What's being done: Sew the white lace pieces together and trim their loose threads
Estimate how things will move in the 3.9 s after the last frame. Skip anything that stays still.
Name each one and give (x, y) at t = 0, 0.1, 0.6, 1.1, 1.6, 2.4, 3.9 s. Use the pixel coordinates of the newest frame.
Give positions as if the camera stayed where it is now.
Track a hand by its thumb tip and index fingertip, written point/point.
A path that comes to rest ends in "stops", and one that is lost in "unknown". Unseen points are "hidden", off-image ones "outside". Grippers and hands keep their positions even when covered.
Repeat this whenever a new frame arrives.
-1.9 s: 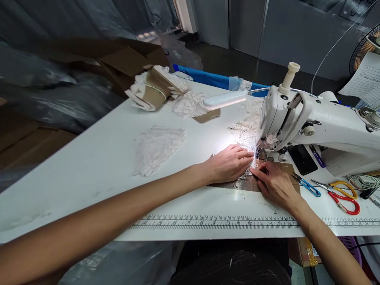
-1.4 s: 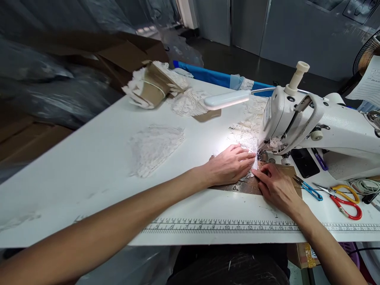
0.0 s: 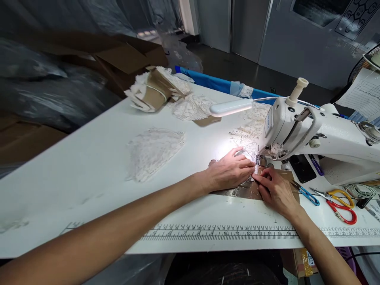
white lace piece: (248, 163) (248, 162) (248, 160) (249, 162) (251, 159) (248, 155) (246, 146)
left hand: (251, 171)/(250, 175) (251, 171)/(249, 174) (251, 166)/(251, 166) (250, 159)/(250, 159) (255, 169)/(253, 170) (253, 170)/(250, 171) (252, 170)/(249, 166)
right hand: (260, 183)/(251, 176) (260, 184)/(251, 176) (259, 180)/(252, 168) (273, 171)/(266, 171) (270, 171)/(264, 170) (261, 177)/(254, 168) (267, 166)/(261, 167)

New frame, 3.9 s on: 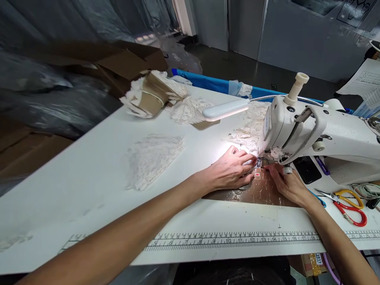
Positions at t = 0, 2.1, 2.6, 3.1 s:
white lace piece: (246, 148) (246, 137) stops
white lace piece: (154, 158) (153, 158) (210, 197) (213, 207)
left hand: (254, 172)/(251, 168) (143, 160)/(145, 166) (205, 174)/(203, 176) (220, 189)/(217, 190)

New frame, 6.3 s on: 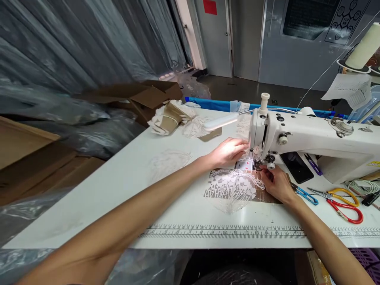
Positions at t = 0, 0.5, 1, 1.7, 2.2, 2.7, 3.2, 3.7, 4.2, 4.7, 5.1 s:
white lace piece: (232, 189) (236, 189) (234, 189) (236, 175) (238, 177) (238, 178) (238, 175) stops
left hand: (245, 153)/(249, 154) (253, 179)/(252, 180) (248, 178)/(244, 179) (247, 167)/(243, 164) (244, 182)/(241, 186) (241, 179)/(240, 185) (245, 181)/(243, 185) (242, 179)/(243, 180) (244, 180)/(245, 184) stops
right hand: (260, 173)/(258, 173) (262, 172)/(260, 176) (248, 182)/(248, 186) (251, 182)/(256, 183) (255, 181)/(249, 174) (259, 180)/(251, 174) (259, 180)/(251, 176) (258, 190)/(246, 190) (258, 191)/(247, 191) (260, 183)/(248, 179) (259, 184)/(248, 178)

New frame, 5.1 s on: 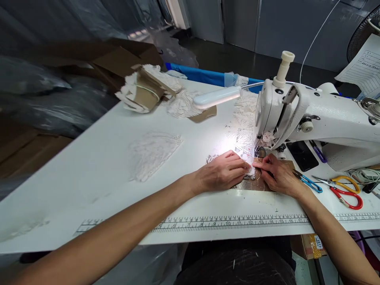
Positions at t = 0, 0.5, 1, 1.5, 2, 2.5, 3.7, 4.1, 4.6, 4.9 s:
left hand: (246, 172)/(248, 175) (248, 174)/(248, 176) (247, 171)/(249, 163) (247, 171)/(249, 163) (248, 172)/(250, 165) (249, 170)/(252, 164) (249, 169)/(253, 164) stops
right hand: (261, 172)/(249, 165) (263, 171)/(249, 167) (260, 178)/(247, 178) (260, 178)/(247, 178) (261, 178)/(246, 179) (263, 175)/(251, 174) (261, 177)/(253, 175) (259, 175)/(252, 170) stops

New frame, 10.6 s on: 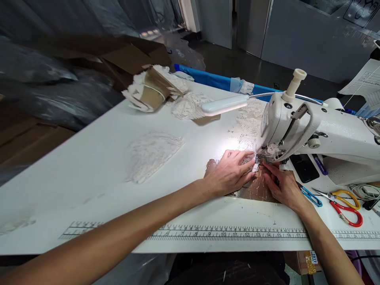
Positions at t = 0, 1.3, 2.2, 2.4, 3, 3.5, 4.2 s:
left hand: (253, 170)/(253, 164) (253, 169)/(250, 172) stops
right hand: (265, 175)/(260, 164) (259, 182)/(252, 175) (261, 177)/(253, 167) (261, 178)/(253, 167) (263, 178)/(254, 170) (260, 179)/(253, 170) (261, 178)/(254, 167)

